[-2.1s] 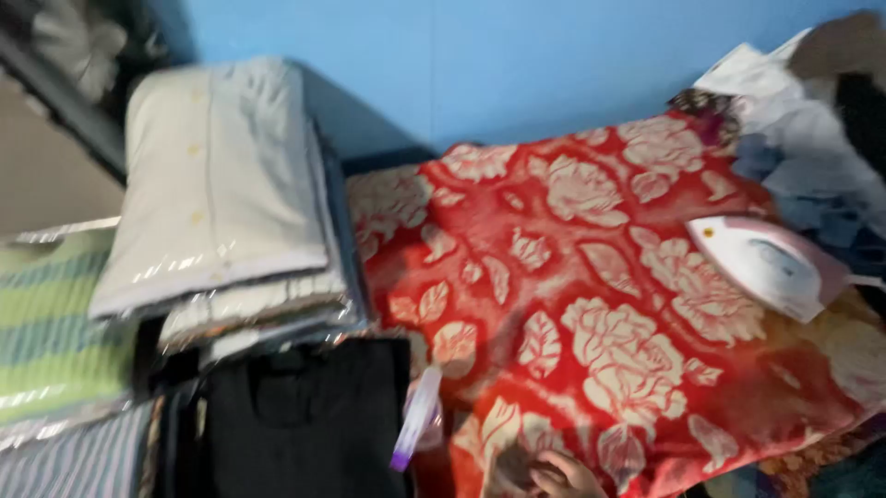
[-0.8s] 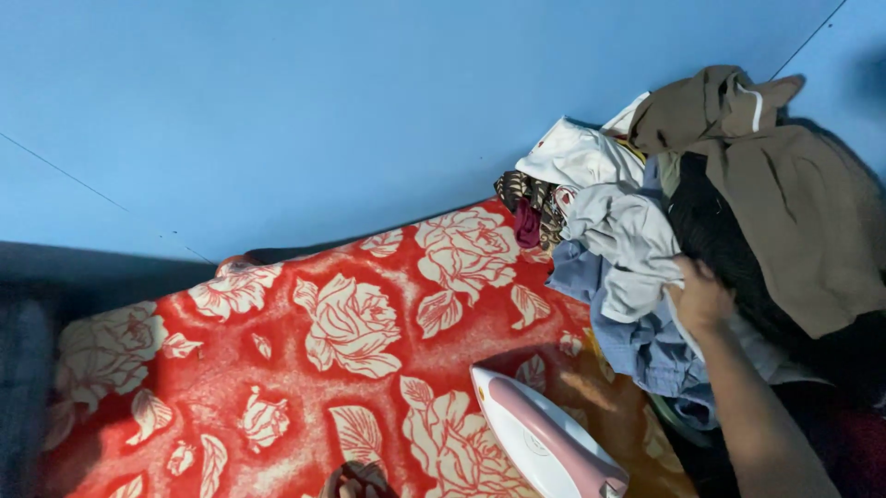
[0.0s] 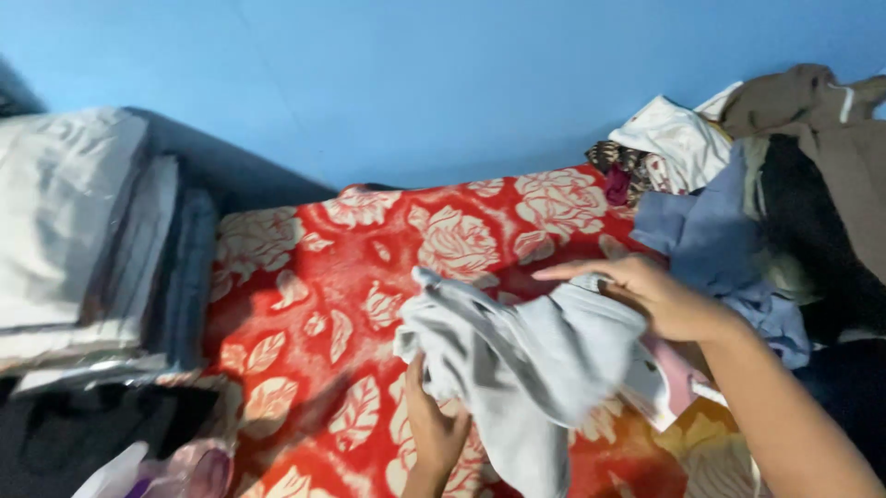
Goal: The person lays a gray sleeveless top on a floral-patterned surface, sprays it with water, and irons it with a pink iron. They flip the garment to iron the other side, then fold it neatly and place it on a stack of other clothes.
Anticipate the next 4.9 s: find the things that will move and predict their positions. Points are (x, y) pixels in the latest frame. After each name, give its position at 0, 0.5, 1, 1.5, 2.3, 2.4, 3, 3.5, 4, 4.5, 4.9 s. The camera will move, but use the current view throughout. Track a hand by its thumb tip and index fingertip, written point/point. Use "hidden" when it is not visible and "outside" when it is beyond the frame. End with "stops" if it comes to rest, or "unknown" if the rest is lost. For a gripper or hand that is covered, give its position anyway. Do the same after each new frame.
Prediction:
gray sleeveless top: (519, 362) (477, 361) (412, 349) (417, 342) (417, 349) (417, 340) (426, 290) (394, 244) (422, 347) (407, 353) (407, 353)
pink spray bottle with purple nozzle: (159, 473) (159, 473) (159, 473) (159, 473) (159, 473) (159, 473) (159, 473) (159, 473) (159, 473) (225, 480) (452, 425)
left hand: (470, 400)/(427, 361) (329, 463)/(323, 429) (379, 423)/(385, 411) (402, 391)/(397, 373) (169, 335)/(176, 334) (169, 354)/(180, 337) (244, 267)/(236, 251) (153, 335)/(154, 285) (272, 495)/(263, 488) (247, 456)/(222, 449) (460, 476)/(449, 394)
right hand: (622, 292)/(580, 289) (585, 169)/(592, 145) (387, 435)/(398, 398) (396, 421)/(407, 368) (618, 346)/(624, 326) (624, 334)/(613, 322) (591, 193)/(580, 176) (677, 235)/(660, 192) (587, 445)/(581, 418) (434, 445)/(428, 404) (435, 386)/(440, 335)

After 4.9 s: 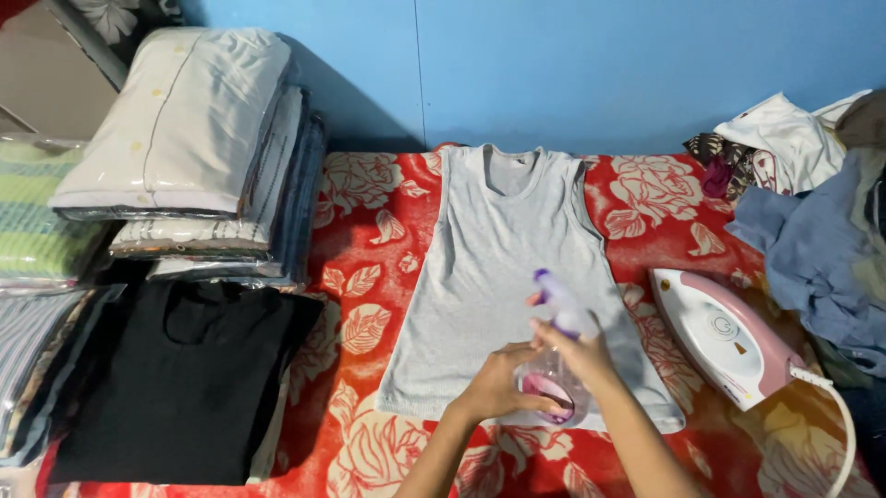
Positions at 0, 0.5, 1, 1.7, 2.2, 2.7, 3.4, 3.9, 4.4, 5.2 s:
gray sleeveless top: (515, 284) (515, 284) (515, 284) (515, 284) (512, 283) (574, 370) (506, 279) (506, 279) (506, 279) (497, 298)
pink spray bottle with purple nozzle: (558, 357) (579, 375) outside (649, 425) (723, 396) (809, 435) (594, 345) (668, 462) (470, 305) (303, 209)
left hand: (551, 406)/(542, 337) (364, 381)/(361, 371) (357, 382)/(355, 371) (395, 365)/(371, 365) (367, 320)/(383, 316) (300, 297)/(320, 286) (417, 355)/(405, 337) (421, 356)/(414, 341) (511, 386)/(463, 328) (344, 265)/(292, 264)
right hand: (536, 324)/(545, 281) (555, 351)/(557, 316) outside/(692, 474) (626, 380)/(629, 387) (756, 375)/(749, 363) outside/(882, 216) (579, 324)/(576, 309) (636, 470)/(642, 427) (465, 307)/(468, 276) (546, 298)/(579, 278)

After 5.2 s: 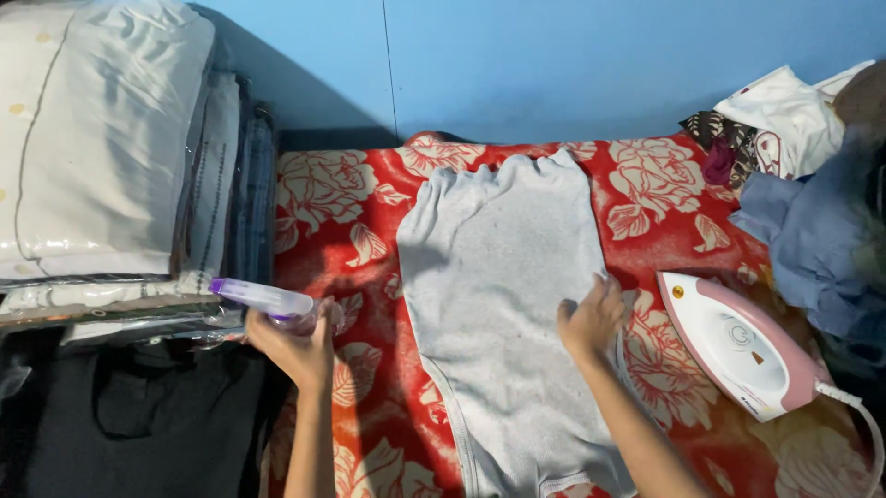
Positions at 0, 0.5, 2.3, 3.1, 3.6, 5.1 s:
gray sleeveless top: (509, 318) (534, 346) outside (653, 210) (546, 315) (545, 286)
left hand: (330, 299)/(266, 305) (434, 405)/(424, 376) (341, 346)/(355, 330) (284, 219)/(292, 205) (399, 389)/(389, 386) (432, 245)/(403, 242)
right hand: (558, 304)/(593, 281) (623, 378)/(633, 352) unknown

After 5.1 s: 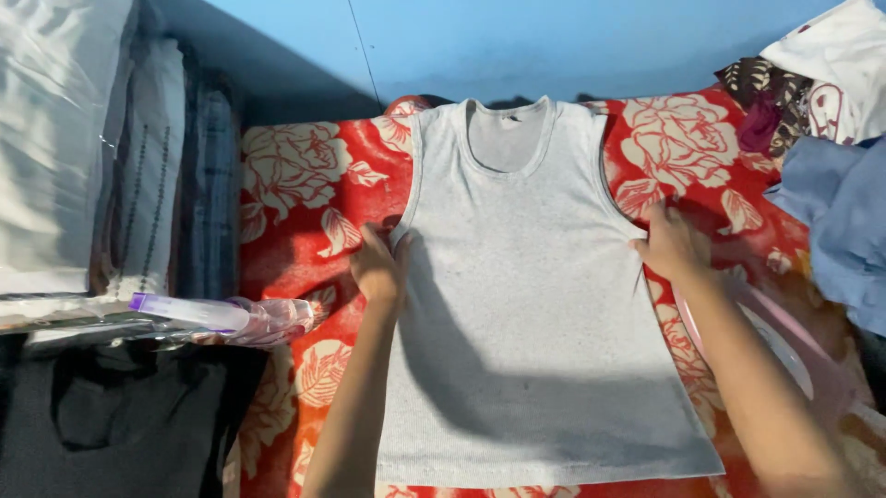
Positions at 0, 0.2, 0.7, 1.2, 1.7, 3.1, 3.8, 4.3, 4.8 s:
gray sleeveless top: (526, 297) (529, 299) (512, 316) (492, 344) stops
pink and white iron: (775, 339) (775, 339) (745, 348) (465, 324) (473, 310) (428, 442) (565, 413) (603, 391) (567, 381)
left hand: (407, 238)/(375, 235) (397, 261)/(392, 264) (384, 298)/(377, 301) (381, 334)/(355, 332) (373, 352)/(355, 351) (339, 467)/(327, 457) (446, 414)/(425, 370) stops
right hand: (634, 246)/(646, 223) (630, 252)/(642, 236) (749, 331)/(787, 339) (476, 307)/(465, 278) (482, 297)/(474, 268) (450, 407)/(431, 389) (581, 401)/(571, 366) (625, 370)/(626, 338) (591, 360)/(586, 330)

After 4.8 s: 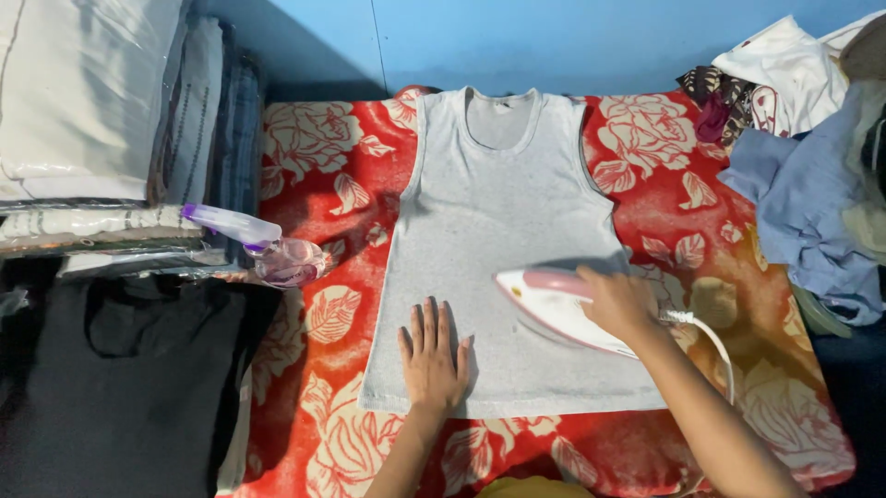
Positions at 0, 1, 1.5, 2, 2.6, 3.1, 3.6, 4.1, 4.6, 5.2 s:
pink and white iron: (570, 307) (538, 340) (550, 313) (549, 328) (546, 375) (458, 352) (631, 315) (634, 306) (635, 292) (512, 269)
left hand: (466, 342)/(439, 304) (431, 349)/(412, 313) (422, 359)/(404, 317) (422, 360)/(405, 318) (417, 361)/(409, 322) (392, 364)/(362, 334) (439, 357)/(395, 322) (436, 353)/(388, 324) stops
right hand: (589, 297)/(583, 272) (565, 330)/(545, 308) (563, 300)/(554, 276) (562, 326)/(549, 299) (570, 378)/(551, 348) (470, 337)/(460, 313) (637, 304)/(654, 291) (648, 298)/(660, 271) (645, 278)/(664, 261) (521, 258)/(512, 231)

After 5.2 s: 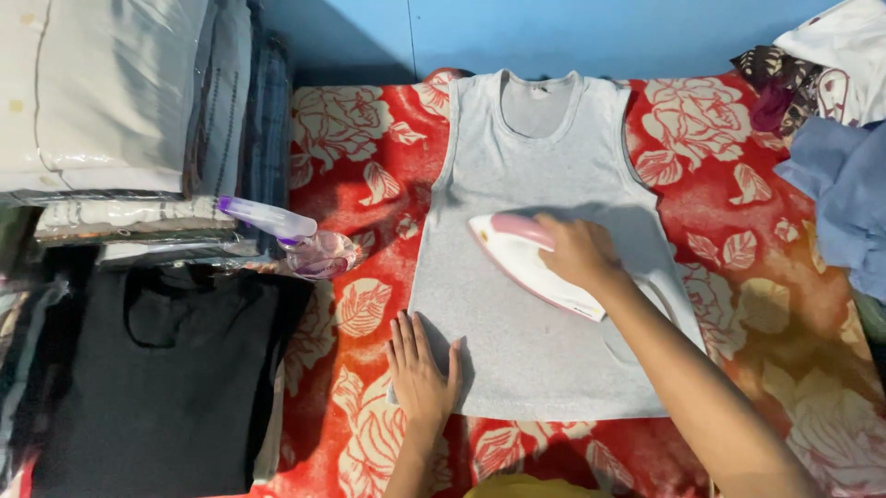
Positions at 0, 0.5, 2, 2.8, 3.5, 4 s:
pink and white iron: (540, 263) (496, 243) (690, 384) (596, 335) (628, 299) (629, 264)
left hand: (459, 344)/(412, 315) (454, 344)/(407, 315) (516, 367)/(486, 321) (502, 362)/(463, 318) (472, 350)/(434, 312) (474, 349)/(430, 312)
right hand: (550, 252)/(541, 223) (506, 227)/(497, 200) (704, 381)/(715, 359) (613, 329)/(610, 310) (646, 290)/(650, 273) (640, 258)/(651, 246)

